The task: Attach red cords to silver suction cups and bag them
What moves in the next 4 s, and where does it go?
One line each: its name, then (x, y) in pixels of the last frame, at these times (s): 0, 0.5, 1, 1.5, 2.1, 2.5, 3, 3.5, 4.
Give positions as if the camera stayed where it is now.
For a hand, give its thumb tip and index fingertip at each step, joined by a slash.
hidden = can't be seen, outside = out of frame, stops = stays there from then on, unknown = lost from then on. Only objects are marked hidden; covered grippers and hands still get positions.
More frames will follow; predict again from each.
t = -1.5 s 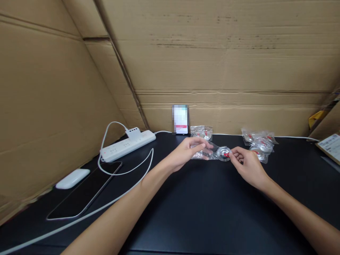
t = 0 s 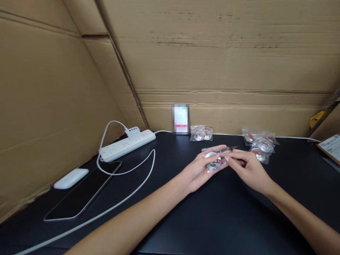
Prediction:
silver suction cups with red cords: (213, 161) (209, 149) (226, 156) (224, 164) (225, 164) (224, 165) (225, 165) (225, 169) (225, 172)
clear plastic bag: (217, 159) (216, 144) (227, 152) (224, 159) (224, 163) (223, 163) (223, 164) (224, 167) (224, 172)
left hand: (222, 155)/(225, 146) (211, 139)/(215, 130) (224, 155)/(226, 154) (221, 158)/(225, 159) (218, 153)/(221, 149) (214, 151)/(218, 155) (216, 155)/(221, 157) (221, 157)/(223, 161) (222, 162)/(222, 169)
right hand: (227, 157)/(218, 157) (225, 155)/(224, 157) (231, 150)/(228, 154) (231, 151)/(228, 154) (235, 151)/(229, 147) (235, 153)/(227, 154) (231, 152)/(230, 147) (226, 159)/(225, 158) (224, 162)/(223, 166)

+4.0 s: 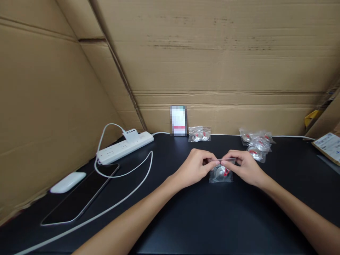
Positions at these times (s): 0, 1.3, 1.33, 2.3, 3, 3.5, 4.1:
silver suction cups with red cords: (222, 171) (204, 144) (203, 142) (204, 136) (201, 138) stops
clear plastic bag: (221, 171) (203, 144) (203, 142) (204, 136) (201, 138) stops
clear plastic bag: (257, 154) (257, 154) (257, 154) (257, 154) (252, 152) (221, 156) (222, 150)
silver suction cup: hidden hidden hidden hidden hidden (220, 159) (213, 149)
silver suction cup: hidden hidden hidden hidden hidden (221, 159) (214, 150)
left hand: (219, 162)/(220, 168) (203, 140)/(202, 142) (202, 138)/(201, 139) (208, 143)/(208, 140) (207, 151)/(209, 151) (223, 164)/(222, 163) (217, 150)/(216, 151)
right hand: (221, 162)/(221, 165) (228, 151)/(226, 153) (228, 151)/(226, 153) (227, 152)/(225, 156) (252, 154)/(255, 151) (223, 163)/(222, 155) (233, 148)/(235, 150)

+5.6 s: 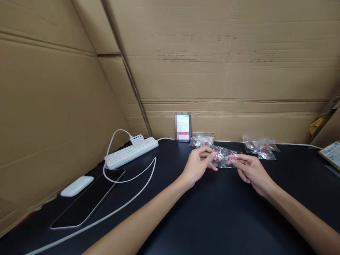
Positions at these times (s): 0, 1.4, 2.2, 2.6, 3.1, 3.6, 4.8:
clear plastic bag: (224, 157) (195, 167) (187, 160) stops
silver suction cup: (217, 157) (227, 165) (213, 159) (223, 165) (211, 161) (217, 168) hidden
silver suction cup: (218, 157) (229, 167) (231, 172) stops
red cord: hidden (232, 163) (213, 159) (227, 168) (235, 154) stops
red cord: hidden hidden (231, 173) (231, 173) (231, 172) (229, 170) (236, 159)
left hand: (220, 153)/(218, 155) (198, 149)/(198, 142) (219, 159)/(221, 159) (229, 165)/(231, 168) (214, 162)/(216, 163) (217, 166)/(219, 163) (228, 178)/(230, 164)
right hand: (232, 161)/(228, 158) (230, 159)/(232, 165) (230, 166)/(231, 168) (227, 170)/(221, 167) (236, 159)/(235, 161) (232, 170)/(228, 175) (238, 158)/(235, 158)

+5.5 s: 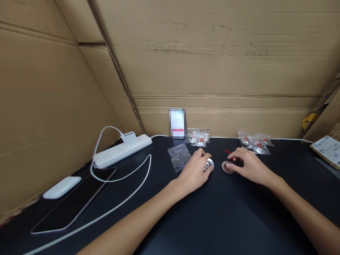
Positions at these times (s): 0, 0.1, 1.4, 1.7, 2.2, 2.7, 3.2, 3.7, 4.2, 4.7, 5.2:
silver suction cup: (209, 165) (208, 164) (219, 159) (220, 161) (226, 169) (222, 167) (217, 165) (218, 166) (217, 164) (202, 154) (205, 155)
silver suction cup: (228, 166) (228, 167) (220, 159) (221, 162) (228, 171) (225, 167) (221, 163) (221, 164) (221, 162) (227, 167) (229, 167)
left hand: (211, 165)/(213, 160) (210, 163)/(210, 161) (219, 156)/(221, 157) (220, 157)/(221, 158) (226, 168)/(228, 167) (227, 169)/(227, 161) (222, 171)/(229, 153) (224, 174)/(225, 157) (223, 171)/(223, 154) (209, 152)/(210, 154) (210, 153)/(210, 156)
right hand: (228, 163)/(229, 162) (227, 165)/(231, 166) (222, 163)/(215, 146) (219, 165)/(215, 146) (216, 177)/(211, 156) (216, 180)/(216, 149) (219, 163)/(214, 166) (220, 163)/(215, 167) (221, 159)/(219, 167) (228, 160)/(234, 165) (234, 157)/(232, 157)

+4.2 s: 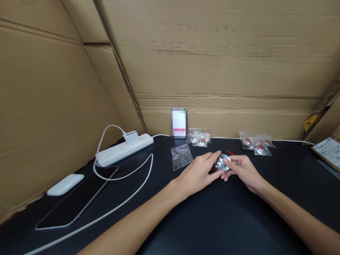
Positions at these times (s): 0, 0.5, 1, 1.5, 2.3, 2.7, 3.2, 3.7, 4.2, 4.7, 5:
silver suction cup: (219, 164) (204, 154) (207, 155) (216, 155) (224, 159) (224, 159) (222, 162) (219, 158) (224, 159) (219, 161) (211, 153)
silver suction cup: (224, 162) (229, 167) stops
red cord: hidden hidden (234, 158) (225, 158) (229, 157) (229, 162) (227, 162) (223, 160) (221, 159) (220, 161) (210, 153)
left hand: (224, 171)/(225, 154) (211, 152)/(212, 154) (212, 153)/(211, 155) (212, 148)/(224, 158) (220, 151)/(234, 162) (226, 165)/(235, 160) (224, 161)/(231, 162) (218, 158)/(220, 164) (217, 159)/(220, 164) (223, 162)/(222, 166) (211, 155)/(214, 154)
right hand: (223, 159)/(220, 167) (230, 161)/(235, 165) (235, 157)/(233, 157) (227, 157)/(223, 156) (228, 158)/(223, 160) (228, 160)/(223, 161) (226, 162)/(221, 163) (222, 166)/(218, 161) (222, 167)/(221, 151) (222, 167)/(217, 152) (231, 153)/(228, 146)

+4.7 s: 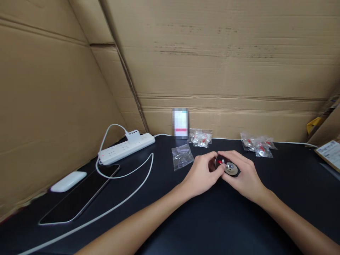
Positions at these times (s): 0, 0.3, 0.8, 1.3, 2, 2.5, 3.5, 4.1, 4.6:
silver suction cup: (219, 162) (212, 154) (211, 158) stops
silver suction cup: (231, 169) (231, 169) (231, 169) (231, 167) (221, 165) (217, 159) (223, 161) (222, 159) (217, 160)
red cord: (229, 152) (229, 152) (232, 154) (231, 163) (227, 156) (224, 162) (227, 162) (228, 161) (219, 163)
red cord: (220, 162) (210, 154) (208, 157) hidden hidden hidden hidden hidden hidden
left hand: (224, 163)/(222, 167) (212, 156)/(215, 155) (209, 157)/(212, 153) (207, 156)/(208, 151) (216, 163)/(219, 167) (216, 160)/(219, 162) (225, 169)/(228, 165) (226, 160)/(226, 161) (218, 161)/(218, 158)
right hand: (222, 168)/(217, 154) (232, 154)/(229, 147) (235, 155)/(233, 158) (231, 164)/(228, 167) (228, 158)/(222, 157) (225, 163)/(220, 161) (227, 163)/(224, 166) (227, 162)/(223, 163) (221, 171)/(217, 161)

